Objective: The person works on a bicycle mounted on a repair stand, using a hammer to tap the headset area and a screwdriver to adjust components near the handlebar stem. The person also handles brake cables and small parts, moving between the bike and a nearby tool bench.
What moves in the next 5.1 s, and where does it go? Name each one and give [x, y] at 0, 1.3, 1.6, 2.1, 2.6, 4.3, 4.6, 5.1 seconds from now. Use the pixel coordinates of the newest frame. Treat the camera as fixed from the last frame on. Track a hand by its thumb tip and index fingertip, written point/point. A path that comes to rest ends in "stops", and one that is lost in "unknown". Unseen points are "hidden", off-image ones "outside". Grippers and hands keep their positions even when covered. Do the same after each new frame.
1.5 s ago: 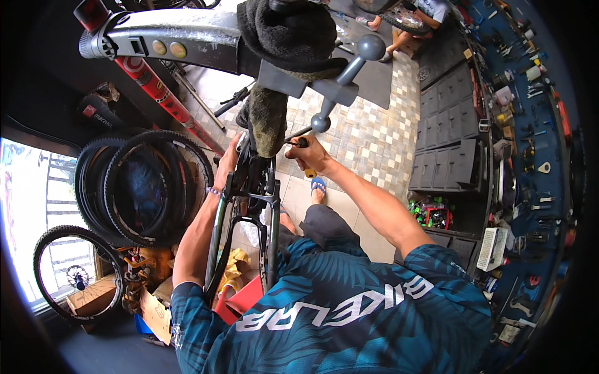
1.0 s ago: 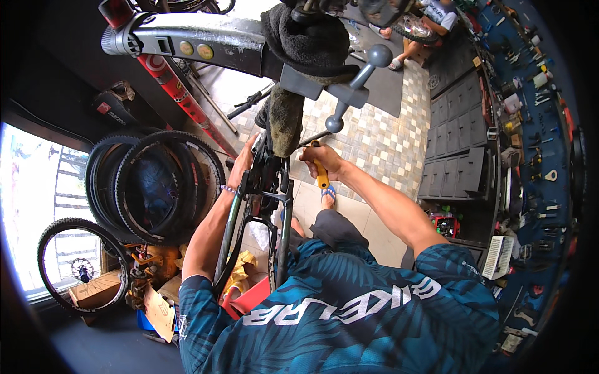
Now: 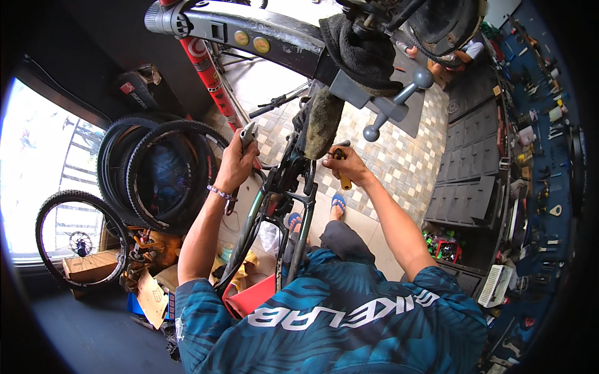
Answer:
adjustable wrench: [243, 150] [257, 160] [235, 162] [210, 169] [391, 216] [486, 303] [485, 302] [467, 307]
yellow utility knife and small screwdriver: [343, 171] [349, 167] [343, 159] [363, 180] [388, 267] [429, 361] [441, 364] [457, 358]
left hand: [255, 143]/[253, 133] [273, 157]/[286, 139] [247, 152]/[261, 132] [232, 173]/[255, 141] [412, 257]/[424, 217] [479, 316]/[486, 317] [478, 314]/[484, 314] [468, 314]/[480, 302]
right hand: [322, 162]/[330, 161] [331, 163]/[339, 159] [331, 161]/[335, 153] [345, 173]/[347, 168] [379, 268]/[381, 261] [429, 355]/[430, 356] [441, 359]/[442, 359] [454, 355]/[458, 354]

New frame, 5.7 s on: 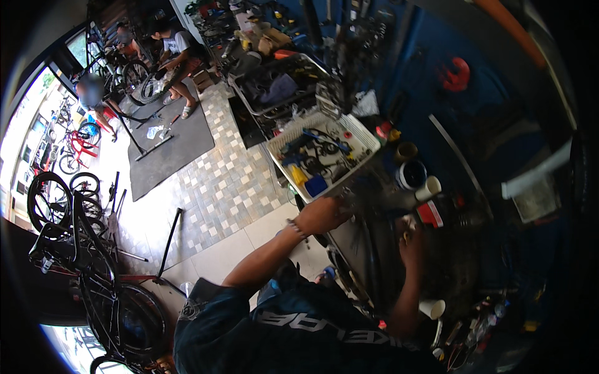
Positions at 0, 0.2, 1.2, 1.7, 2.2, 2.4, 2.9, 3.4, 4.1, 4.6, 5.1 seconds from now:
adjustable wrench: [329, 223] [319, 209] [319, 209] [319, 209] [319, 209] hidden hidden hidden hidden hidden hidden
yellow utility knife and small screwdriver: [407, 236] [408, 238] [409, 248] stops
dark grey rag: hidden hidden [292, 106] [232, 167] [174, 227] [154, 272] [151, 265] [221, 195] [282, 72] hidden hidden
left hand: [345, 214]/[342, 203] [284, 125]/[280, 126] [272, 109]/[275, 95] [182, 179]/[229, 168] [157, 282]/[175, 242] [142, 290]/[137, 267] [123, 257]/[144, 245] [165, 218]/[197, 206] [174, 196]/[219, 196] [176, 190]/[212, 192] [168, 188]/[200, 188]
right hand: [404, 237]/[415, 224] [379, 230]/[388, 216] [306, 94]/[272, 86] [223, 199]/[223, 170] [154, 217]/[158, 218] [142, 282]/[148, 277] [153, 299]/[143, 267] [200, 172]/[205, 171] [265, 69]/[273, 59] [294, 94]/[306, 83] [262, 46]/[267, 42]

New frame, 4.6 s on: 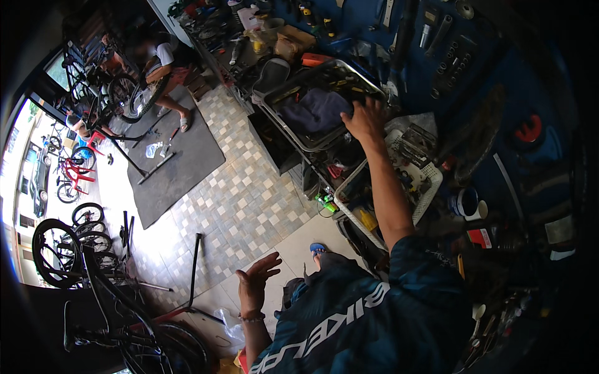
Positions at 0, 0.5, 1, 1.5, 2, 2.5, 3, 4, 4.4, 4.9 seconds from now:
dark grey rag: hidden hidden hidden [315, 165] [315, 149] [388, 216] [427, 245] hidden hidden hidden
purple-blue cloth: [316, 109] [316, 109] [312, 73] [249, 256] [250, 270] [318, 196] [409, 239] hidden hidden hidden
black bicycle frame with saddle: [117, 313] [117, 313] [117, 313] [117, 313] [117, 313] [117, 313] [117, 313] [117, 313] [117, 313] [139, 328]
left hand: [235, 271]/[274, 256] [229, 278]/[263, 260] [211, 296]/[241, 279] [257, 242]/[269, 232] [248, 265]/[248, 258] [321, 209]/[320, 205] [400, 267]/[406, 261] [247, 334]/[266, 337] outside outside
right hand: [344, 116]/[356, 102] [307, 57]/[311, 52] [330, 39]/[329, 33] [264, 245]/[268, 233] [313, 145]/[314, 141] [394, 188]/[388, 176] [401, 274]/[421, 239] [347, 264]/[353, 243] [233, 329]/[227, 314] [196, 318]/[189, 306]

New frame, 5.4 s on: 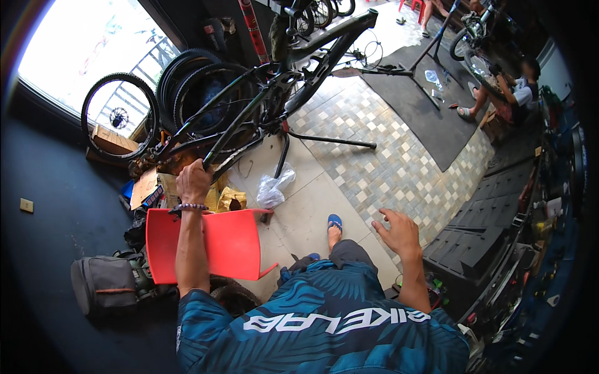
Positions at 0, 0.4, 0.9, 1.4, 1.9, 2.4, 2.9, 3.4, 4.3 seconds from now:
black bicycle frame with saddle: [281, 89] [279, 91] [282, 88] [281, 92] [283, 102] [283, 102] [295, 101] [306, 83] [409, 111]
red bicycle repair stand: [257, 42] [257, 42] [257, 42] [257, 42] [257, 42] [257, 42] [262, 26] [263, 21] [392, 21]
black handlebar with cables: [374, 71] [374, 71] [374, 71] [374, 71] [374, 71] [374, 71] [374, 71] [374, 71] [473, 159]
left hand: [210, 166]/[202, 168] [210, 168]/[202, 170] [209, 169]/[201, 172] [205, 173]/[198, 175] [211, 120]/[210, 115] [232, 35]/[234, 37] [217, 3]/[240, 3] outside outside
right hand: [375, 223]/[383, 210] [366, 215]/[372, 201] [364, 207]/[370, 194] [379, 187]/[385, 175] [345, 123]/[347, 119] [351, 64]/[340, 70] [339, 55]/[328, 56] [349, 45]/[337, 42] [461, 122]/[451, 115]

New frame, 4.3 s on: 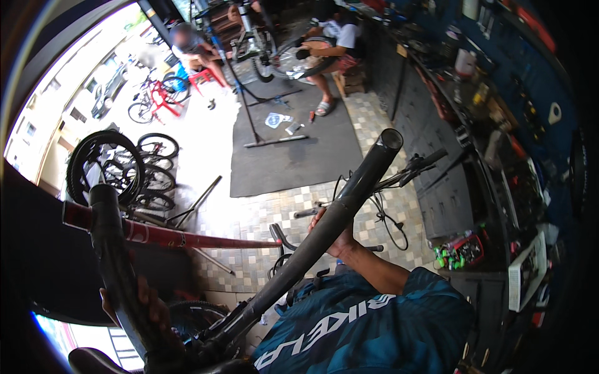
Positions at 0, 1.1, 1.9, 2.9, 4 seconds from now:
black bicycle frame with saddle: [290, 271] [347, 308] [362, 328] [345, 306] [319, 302]
red bicycle repair stand: [183, 238] [291, 241] [388, 295] stops
black handlebar with cables: [379, 185] [418, 267] [439, 286] stops
left hand: [101, 285]/[129, 253] [178, 233]/[231, 245] [279, 362]/[275, 355] [422, 283]/[422, 270] [405, 372]/[399, 366]
right hand: [336, 207]/[322, 214] [420, 269]/[410, 263] [378, 339]/[374, 337] [486, 348]/[488, 341] [453, 362]/[454, 354]

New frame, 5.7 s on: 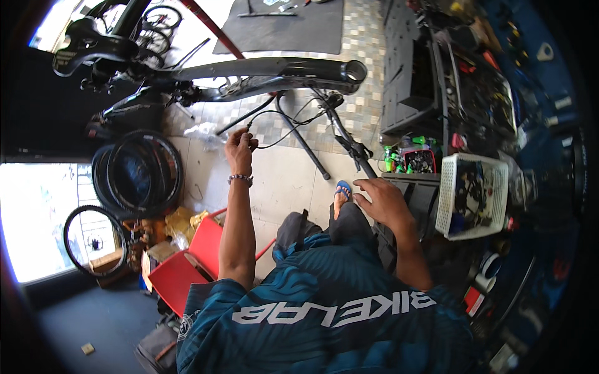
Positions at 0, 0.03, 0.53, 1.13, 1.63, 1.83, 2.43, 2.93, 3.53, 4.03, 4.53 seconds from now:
small black brake part on cable: [249, 138] [248, 140] [254, 158] [259, 164] [256, 166] [256, 165] [252, 167] stops
left hand: [247, 132]/[248, 129] [245, 135]/[247, 131] [251, 150]/[250, 143] [255, 158]/[254, 150] [251, 159]/[250, 151] [252, 158]/[251, 150] [248, 160]/[246, 152] [246, 156]/[245, 149] stops
right hand: [356, 197]/[357, 185] [356, 195]/[357, 182] [355, 175]/[353, 163] [358, 180]/[356, 168] [380, 167]/[382, 157] [382, 158]/[393, 149] [358, 181]/[371, 170] stops

